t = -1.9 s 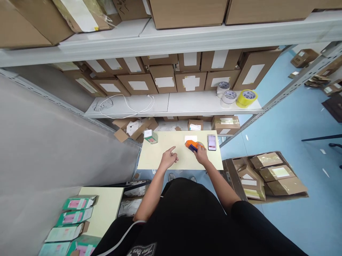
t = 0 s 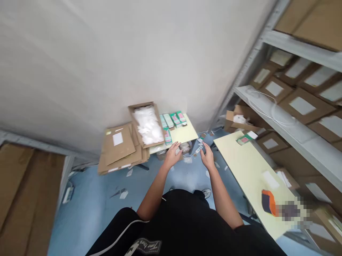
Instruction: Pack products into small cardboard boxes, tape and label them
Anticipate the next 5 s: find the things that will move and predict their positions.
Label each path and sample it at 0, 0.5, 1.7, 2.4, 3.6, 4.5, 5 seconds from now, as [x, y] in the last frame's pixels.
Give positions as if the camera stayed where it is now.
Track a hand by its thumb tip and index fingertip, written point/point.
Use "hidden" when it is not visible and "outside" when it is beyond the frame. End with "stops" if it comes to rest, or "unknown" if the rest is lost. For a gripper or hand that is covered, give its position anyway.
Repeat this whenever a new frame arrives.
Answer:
small brown cardboard box: [119, 144] [119, 144] [121, 148] [106, 134] [225, 149] [251, 154] [257, 160]
left hand: [181, 151]/[181, 143] [126, 154]/[124, 149] unknown
right hand: [202, 150]/[202, 143] [144, 143]/[143, 135] [128, 156]/[131, 147] [120, 136]/[125, 129] [236, 170]/[241, 167] [247, 175]/[250, 168] [260, 178]/[259, 175]

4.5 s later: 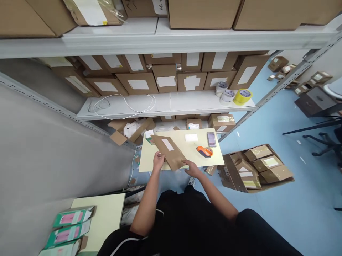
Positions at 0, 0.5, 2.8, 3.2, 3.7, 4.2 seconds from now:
small brown cardboard box: [169, 151] [176, 148] [171, 148] stops
right hand: [186, 169]/[181, 161] [191, 157]/[189, 155] [180, 146]/[182, 145] [181, 147]/[186, 144] unknown

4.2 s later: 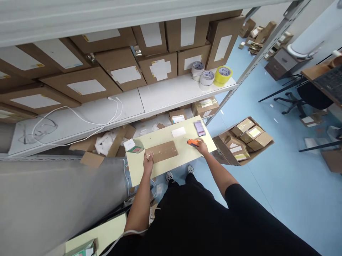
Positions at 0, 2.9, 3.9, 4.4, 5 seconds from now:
orange tape dispenser: [194, 143] [196, 154] [191, 154] [187, 154] [186, 153]
small brown cardboard box: [161, 152] hidden [186, 154] stops
right hand: [195, 147]/[196, 143] [196, 158]/[195, 152] [192, 157]/[190, 152] [187, 155]/[188, 151] [186, 155]/[187, 151]

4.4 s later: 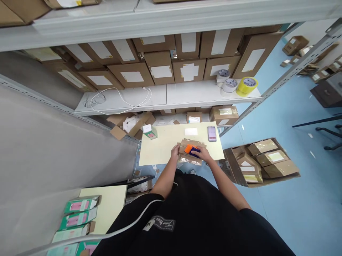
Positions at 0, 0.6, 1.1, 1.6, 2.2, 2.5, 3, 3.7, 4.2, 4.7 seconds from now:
orange tape dispenser: [191, 150] [191, 149] [189, 150] [189, 147] [190, 147] [209, 150] [216, 152] stops
left hand: [181, 143]/[180, 144] [177, 143]/[177, 145] [180, 144]/[179, 146] [183, 152]/[182, 141] [184, 151]/[183, 140] [185, 151]/[182, 141] [186, 152]/[183, 140] [186, 151]/[183, 139] [185, 144]/[183, 140] unknown
right hand: [191, 151]/[193, 149] [190, 150]/[192, 149] [189, 151]/[191, 148] [188, 148]/[192, 149] [190, 148]/[196, 149] [207, 151]/[214, 152] [213, 153]/[221, 153] unknown

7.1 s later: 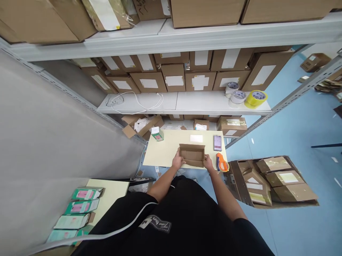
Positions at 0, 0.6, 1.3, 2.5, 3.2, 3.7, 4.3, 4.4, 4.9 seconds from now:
small brown cardboard box: [192, 155] [178, 154] [179, 154] [159, 172] outside outside outside outside [121, 233]
left hand: [186, 162]/[185, 162] [172, 163]/[172, 162] [172, 163]/[172, 161] [158, 188]/[157, 186] outside outside outside outside outside/[123, 253]
right hand: [202, 159]/[203, 154] [190, 158]/[188, 145] [187, 147]/[187, 147] [166, 170]/[164, 163] outside outside outside outside [126, 240]/[121, 231]

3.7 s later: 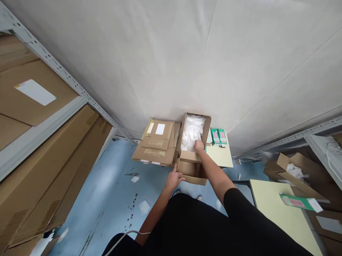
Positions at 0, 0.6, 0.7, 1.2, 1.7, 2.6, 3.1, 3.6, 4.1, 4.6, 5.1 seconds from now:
small brown cardboard box: [191, 169] [195, 165] [197, 167] [231, 183] [299, 243] [319, 241] [319, 241] [319, 241] [318, 240] [316, 240] [315, 251]
white foam padding: [198, 142] [205, 142] [207, 147] [239, 187] outside [332, 230] [332, 230] [332, 230] hidden hidden hidden
green and white product carton: [299, 203] [299, 203] [299, 203] [299, 203] [299, 203] [299, 203] [290, 186] [304, 204] [304, 237] [302, 236] [300, 243]
left hand: [184, 179]/[183, 176] [189, 176]/[186, 172] [191, 177]/[188, 173] [221, 191]/[218, 186] [277, 235]/[274, 230] [294, 213]/[298, 213] [304, 192]/[303, 186] [319, 194]/[316, 189] [308, 225]/[313, 221] [293, 223]/[291, 223] [287, 234]/[285, 233]
right hand: [194, 144]/[194, 142] [210, 148]/[206, 144] [213, 154]/[209, 150] [237, 196]/[237, 187] outside [326, 221]/[325, 221] [305, 193]/[307, 190] [326, 221]/[323, 223] outside outside outside

